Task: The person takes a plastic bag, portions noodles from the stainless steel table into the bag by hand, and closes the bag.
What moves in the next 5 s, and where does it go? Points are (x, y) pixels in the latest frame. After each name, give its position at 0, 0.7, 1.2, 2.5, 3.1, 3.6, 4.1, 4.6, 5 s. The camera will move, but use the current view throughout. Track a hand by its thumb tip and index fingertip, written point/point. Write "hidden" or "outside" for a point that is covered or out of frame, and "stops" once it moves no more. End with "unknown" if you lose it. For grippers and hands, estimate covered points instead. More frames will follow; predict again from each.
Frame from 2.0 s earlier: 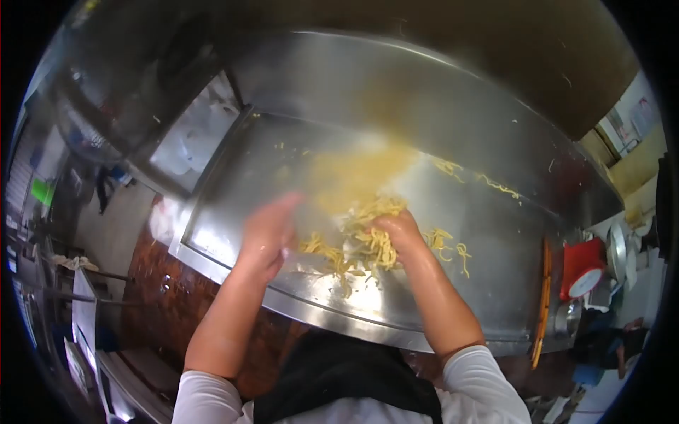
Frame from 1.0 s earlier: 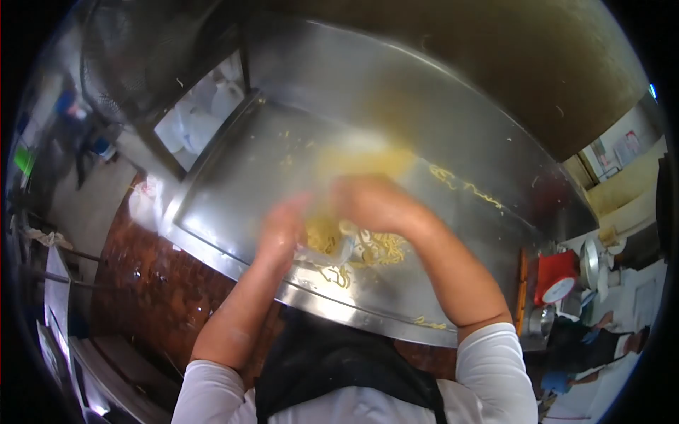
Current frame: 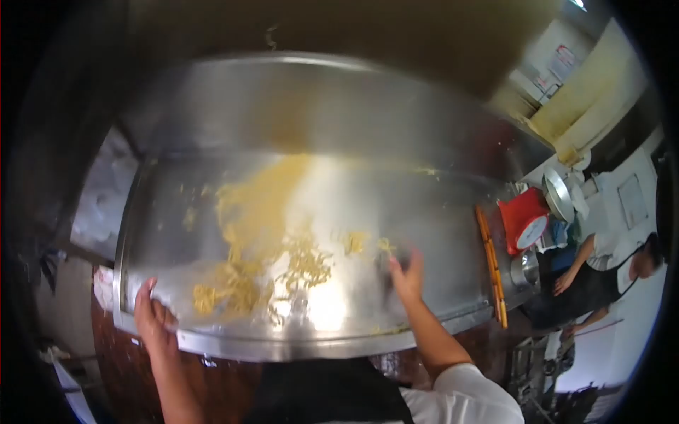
clear plastic bag: (210, 294) (206, 292) (202, 291) (184, 291) (169, 299) (167, 304) (195, 307) (188, 299) (167, 299)
pile of yellow noodles: (271, 228) (271, 228) (258, 241) (243, 257) (251, 257) (259, 252) (253, 235) (180, 273) (176, 303)
left hand: (141, 287)/(152, 279) (143, 291)/(155, 295) (132, 296)/(146, 304) (148, 264)/(160, 260) (117, 287)/(126, 283) (124, 289)/(135, 290) (148, 296)/(159, 295) (144, 274)/(155, 269) (133, 277)/(144, 274)
right hand: (387, 256)/(408, 242) (343, 163)/(359, 155) (270, 232)/(263, 221) (212, 292)/(219, 283) (269, 234)/(277, 213) (265, 269)/(267, 239) (266, 230)/(266, 222) (167, 278)/(162, 257) (186, 303)/(184, 292)

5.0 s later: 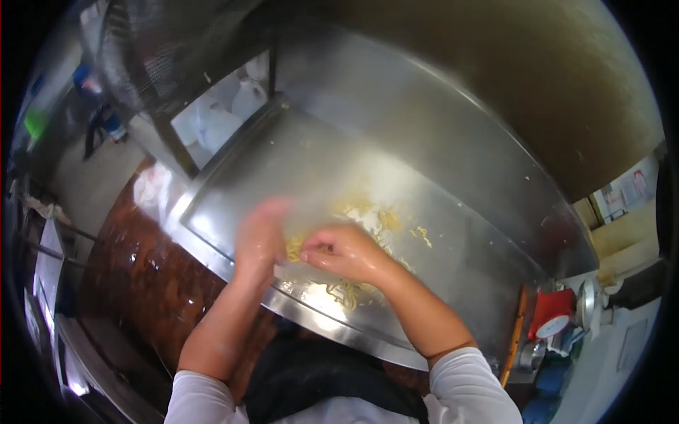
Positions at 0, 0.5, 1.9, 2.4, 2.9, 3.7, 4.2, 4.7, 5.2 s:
clear plastic bag: (300, 242) (252, 247) (253, 250) (295, 236) (334, 216) (318, 231) (324, 228) (247, 212) (209, 228)
pile of yellow noodles: (297, 249) (249, 249) (256, 255) (281, 243) (313, 226) (317, 229) (322, 229) (235, 214) (201, 234)
left hand: (273, 203)/(283, 206) (188, 232)/(197, 234) (188, 245)/(195, 248) (236, 195)/(245, 200) (279, 152)/(292, 152) (297, 197)/(301, 199) (287, 179)/(293, 181) (180, 149)/(195, 142) (137, 180)/(150, 167)
right hand: (316, 254)/(315, 243) (441, 241)/(456, 245) (360, 201)/(358, 196) (365, 257)/(368, 228) (318, 299)/(309, 282) (342, 200)/(352, 190) (379, 224)/(375, 220) (367, 284)/(382, 252) (272, 273)/(268, 261)

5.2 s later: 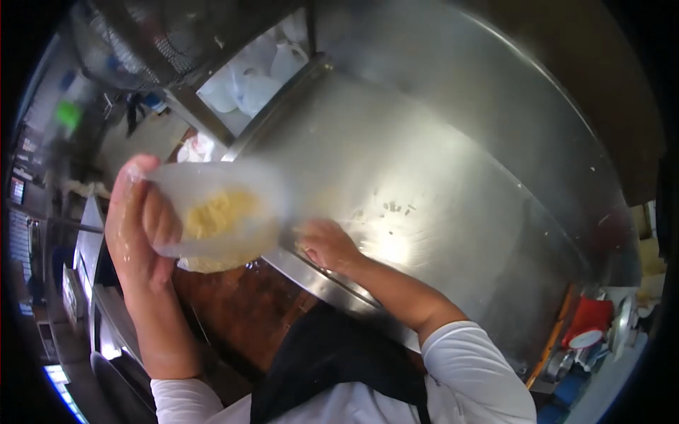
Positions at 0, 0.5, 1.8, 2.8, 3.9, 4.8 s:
clear plastic bag: (221, 214) (329, 236) (201, 244) (204, 246) (341, 219) (340, 208)
pile of yellow noodles: (221, 215) (327, 235) (207, 241) (206, 252) (339, 217) (342, 208)
left hand: (134, 171)/(149, 153) (278, 207)/(290, 206) (109, 219)/(123, 214) (110, 220)/(124, 211) (298, 194)/(307, 190) (293, 178)/(308, 173)
right hand: (310, 249)/(306, 235) (426, 202)/(430, 204) (382, 169)/(410, 148) (350, 215)/(367, 188) (417, 287)/(425, 302) (501, 303)/(503, 313)

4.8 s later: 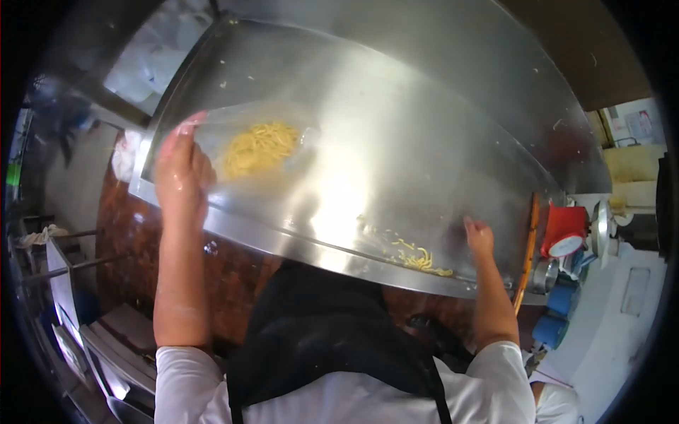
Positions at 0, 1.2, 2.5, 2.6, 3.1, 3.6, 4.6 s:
clear plastic bag: (258, 148) (179, 198) (318, 208) (314, 207) (302, 212) (309, 199) (309, 199)
pile of yellow noodles: (260, 148) (195, 195) (315, 203) (311, 202) (296, 214) (320, 201) (320, 201)
left hand: (188, 122)/(205, 114) (36, 233)/(42, 189) (285, 205)/(293, 200) (281, 206)/(290, 199) (292, 196)/(293, 183) (212, 127)/(210, 123) (251, 58)/(245, 55)
right hand: (464, 217)/(470, 228) (328, 228)/(332, 187) (450, 269)/(456, 275) (446, 266)/(455, 272) (344, 217)/(348, 217) (365, 124)/(369, 119) (393, 139)/(410, 126)

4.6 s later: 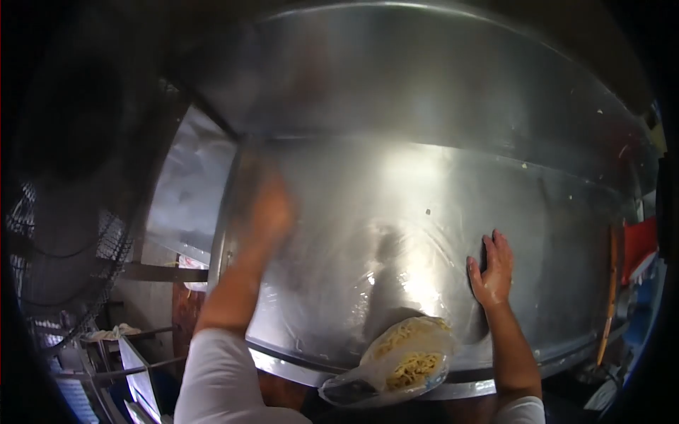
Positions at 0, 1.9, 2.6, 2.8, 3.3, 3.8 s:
left hand: (294, 194)/(286, 189) (342, 422)/(342, 420) (338, 415)/(337, 412) outside/(320, 416) outside/(322, 401) (335, 384)/(320, 368)
right hand: (475, 259)/(489, 236) (623, 146)/(626, 146) (557, 176)/(559, 173) (549, 174)/(552, 171) (500, 242)/(497, 225) (520, 177)/(519, 169)

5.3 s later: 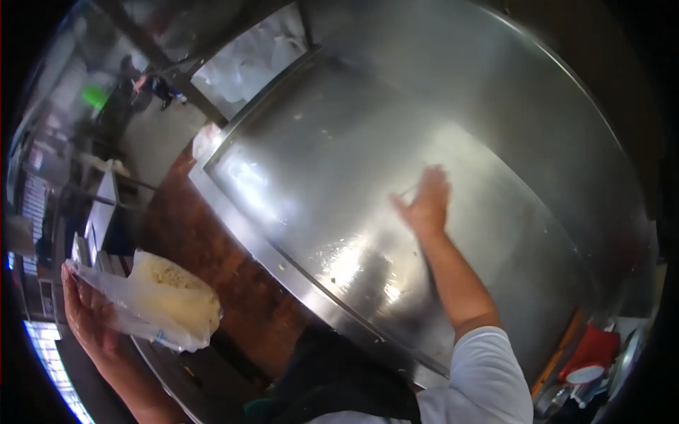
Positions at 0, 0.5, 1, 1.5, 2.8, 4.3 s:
clear plastic bag: (161, 302) (162, 321) (157, 316) (158, 312) (337, 257) (397, 292)
pile of yellow noodles: (175, 295) (165, 316) (161, 311) (160, 309) (356, 271) (379, 305)
left hand: (65, 274)/(72, 259) (86, 308)/(91, 301) (87, 299)/(92, 286) (84, 293)/(87, 280) (273, 222)/(283, 221) (330, 325)/(336, 323)
right hand: (394, 195)/(431, 167) (327, 137)/(351, 119) (295, 231)/(298, 209) (278, 249)/(282, 214) (464, 384)/(465, 382) (448, 318)/(475, 280)

